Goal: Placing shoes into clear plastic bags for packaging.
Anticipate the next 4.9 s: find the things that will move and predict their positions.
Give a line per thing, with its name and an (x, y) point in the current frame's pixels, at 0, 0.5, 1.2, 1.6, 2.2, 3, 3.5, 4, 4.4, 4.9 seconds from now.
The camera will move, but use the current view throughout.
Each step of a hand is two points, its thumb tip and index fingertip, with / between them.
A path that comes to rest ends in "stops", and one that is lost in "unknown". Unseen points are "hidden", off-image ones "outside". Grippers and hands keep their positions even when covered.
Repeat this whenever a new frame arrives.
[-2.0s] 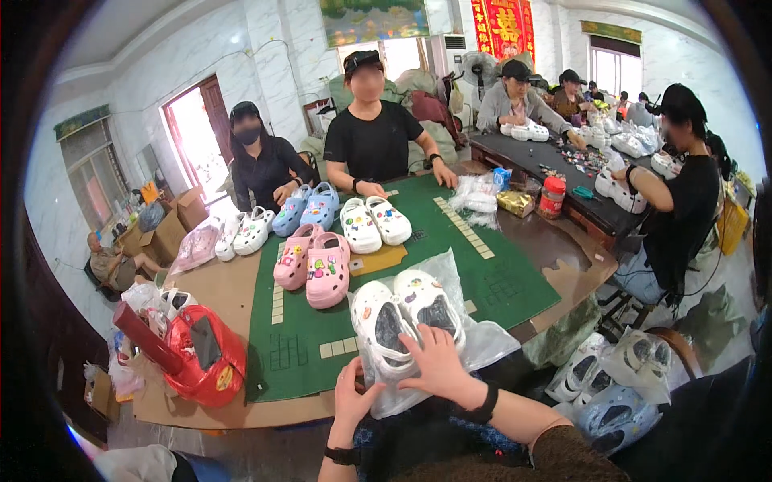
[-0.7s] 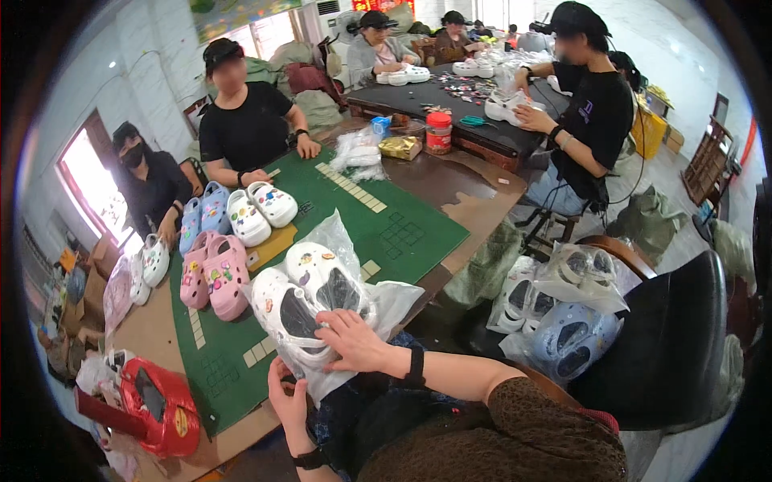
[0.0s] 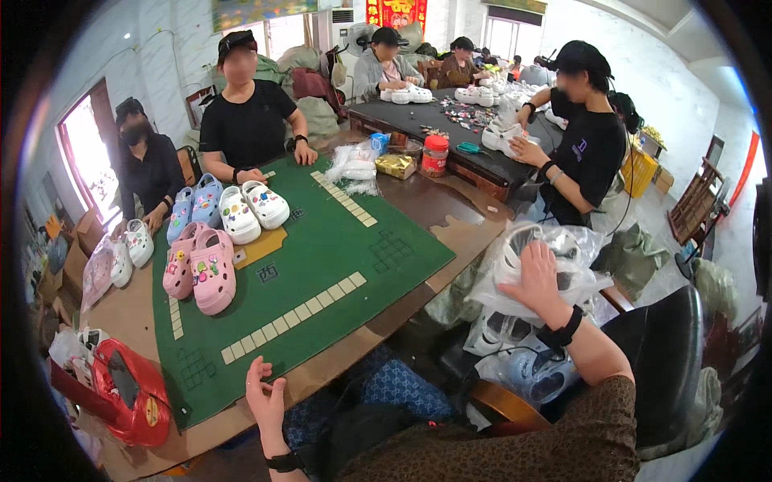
bagged pair of white clogs: (539, 268) (491, 292) stops
pair of pink clogs: (200, 266) (200, 266) (200, 266) (200, 266) (211, 272) (252, 282) (299, 324) stops
left hand: (283, 379)/(260, 358) (284, 381)/(266, 362) (293, 373)/(277, 357) (243, 322)/(219, 300) (215, 243)/(189, 234) (234, 277)/(242, 268) (287, 351)/(297, 339) (267, 334)/(262, 314) (271, 330)/(265, 303) (272, 326)/(266, 313)
right hand: (506, 286)/(523, 257) (453, 317)/(460, 298) (457, 329)/(467, 298) (389, 334)/(393, 327) (361, 324)/(366, 322) (370, 327)/(380, 294) (570, 362)/(563, 334) (544, 429)/(546, 386) (507, 409)/(527, 375) (342, 389)/(325, 330)

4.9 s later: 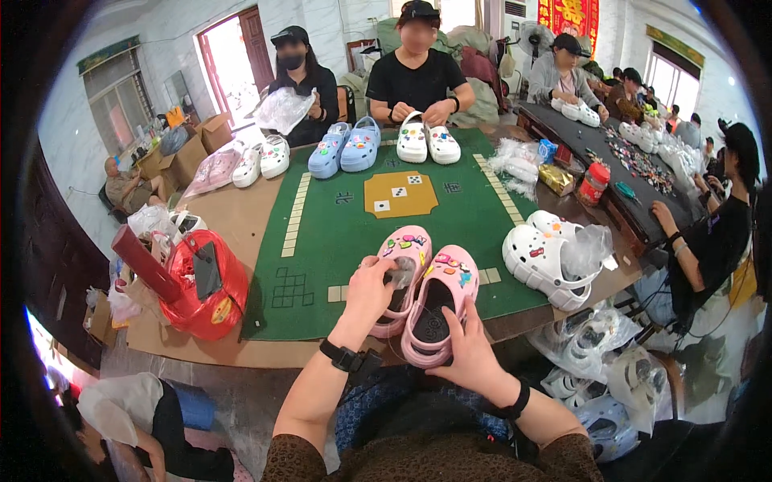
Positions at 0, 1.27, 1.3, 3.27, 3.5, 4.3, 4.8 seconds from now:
pair of pink clogs: (423, 292) (422, 266) stops
clear plastic bag: (399, 275) (385, 286) (390, 290) (432, 329) (425, 337) (367, 326) (372, 337)
left hand: (391, 284)/(392, 269) (356, 301)/(361, 297) (356, 308)/(362, 304) (350, 326)/(374, 315) (364, 338)/(372, 323) (287, 326)/(289, 318) (371, 352)/(354, 313)
right hand: (430, 370)/(447, 310) (429, 326)/(438, 285) (431, 327)/(441, 285) (483, 300)/(463, 295) (484, 300)/(464, 296) (436, 343)/(447, 297) (442, 335)/(435, 310)

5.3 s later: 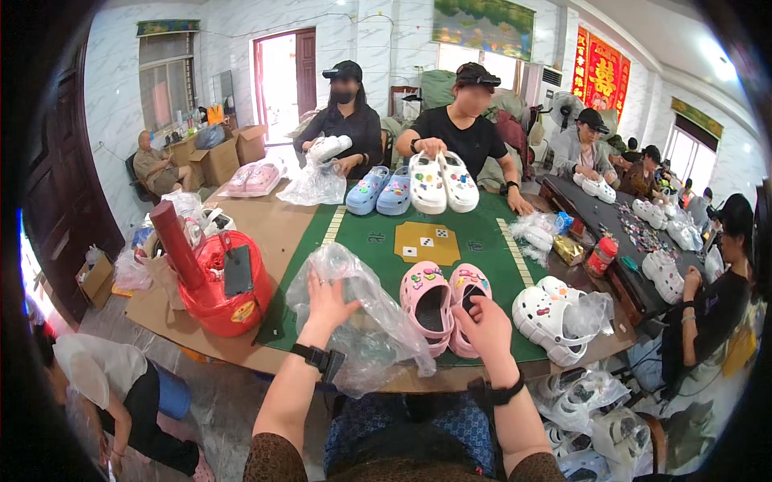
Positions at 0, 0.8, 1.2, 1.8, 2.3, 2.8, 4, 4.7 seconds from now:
pair of pink clogs: (448, 307) (526, 340) (479, 346) (482, 344) (500, 320) (497, 348) (463, 368) (429, 341)
clear plastic bag: (358, 319) (421, 312) (423, 319) (429, 312) (426, 319) (420, 316) (427, 305) (402, 301)
left hand: (359, 306)/(339, 267) (435, 313)/(433, 270) (421, 314)/(428, 301) (402, 369)/(403, 362) (391, 368)/(387, 365) (407, 354)/(413, 337) (389, 356)/(395, 333) (375, 365)/(377, 346)
right hand: (452, 310)/(469, 305) (546, 360)/(547, 344) (496, 363)/(500, 360) (497, 358)/(505, 357) (513, 331)/(508, 320) (517, 359)/(516, 345) (470, 383)/(483, 376) (432, 355)/(447, 352)

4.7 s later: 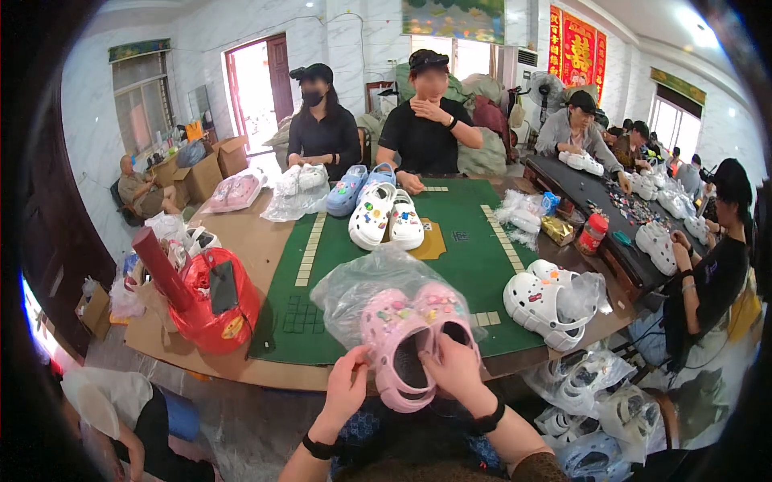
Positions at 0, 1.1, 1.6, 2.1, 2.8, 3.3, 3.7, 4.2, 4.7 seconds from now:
pair of pink clogs: (416, 341) (410, 340) (412, 341) (417, 318) (421, 305) (418, 310) stops
clear plastic bag: (386, 301) (398, 313) (412, 322) (420, 319) (424, 315) (425, 332) (428, 335) (428, 331) (428, 323)
left hand: (365, 369)/(365, 350) (396, 390)/(362, 335) (389, 378)/(364, 324) (395, 371)/(377, 349) (409, 355)/(381, 324) (353, 381)/(344, 356) (355, 406)/(340, 373) (358, 397)/(370, 390) (361, 370)/(362, 371)
right hand: (422, 354)/(438, 349) (471, 342)/(469, 330) (453, 391)/(469, 342) (455, 380)/(472, 365) (457, 352)/(476, 328) (500, 379)/(506, 353) (514, 389)/(517, 355) (506, 389)/(494, 376) (507, 352)/(504, 354)

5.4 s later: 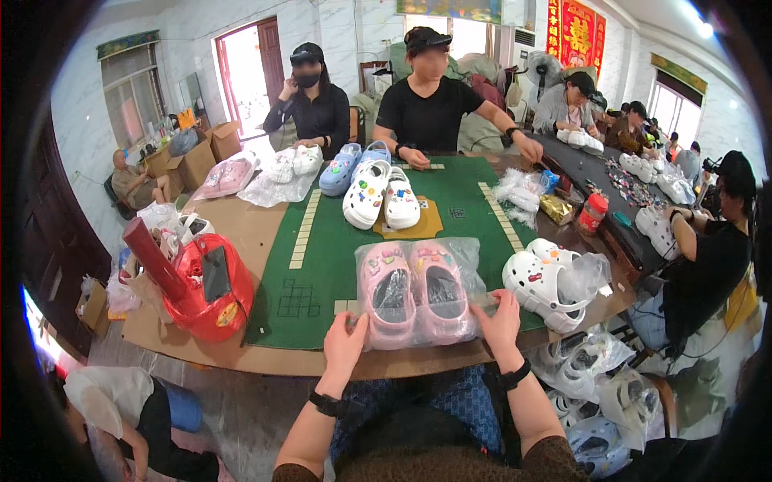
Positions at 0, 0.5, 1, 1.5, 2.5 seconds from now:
pair of pink clogs: (417, 293) (416, 292) (419, 287) (411, 287) (455, 297)
clear plastic bag: (419, 292) (418, 290) (430, 288) (422, 287) (461, 298)
left hand: (366, 316)/(354, 322) (378, 321)/(374, 313) (387, 328)/(385, 322) (368, 324)/(366, 315) (341, 318)/(359, 319)
right hand: (476, 307)/(496, 295) (478, 304)/(474, 286) (415, 299)/(436, 288) (412, 286)/(421, 289) (480, 313)/(482, 314)

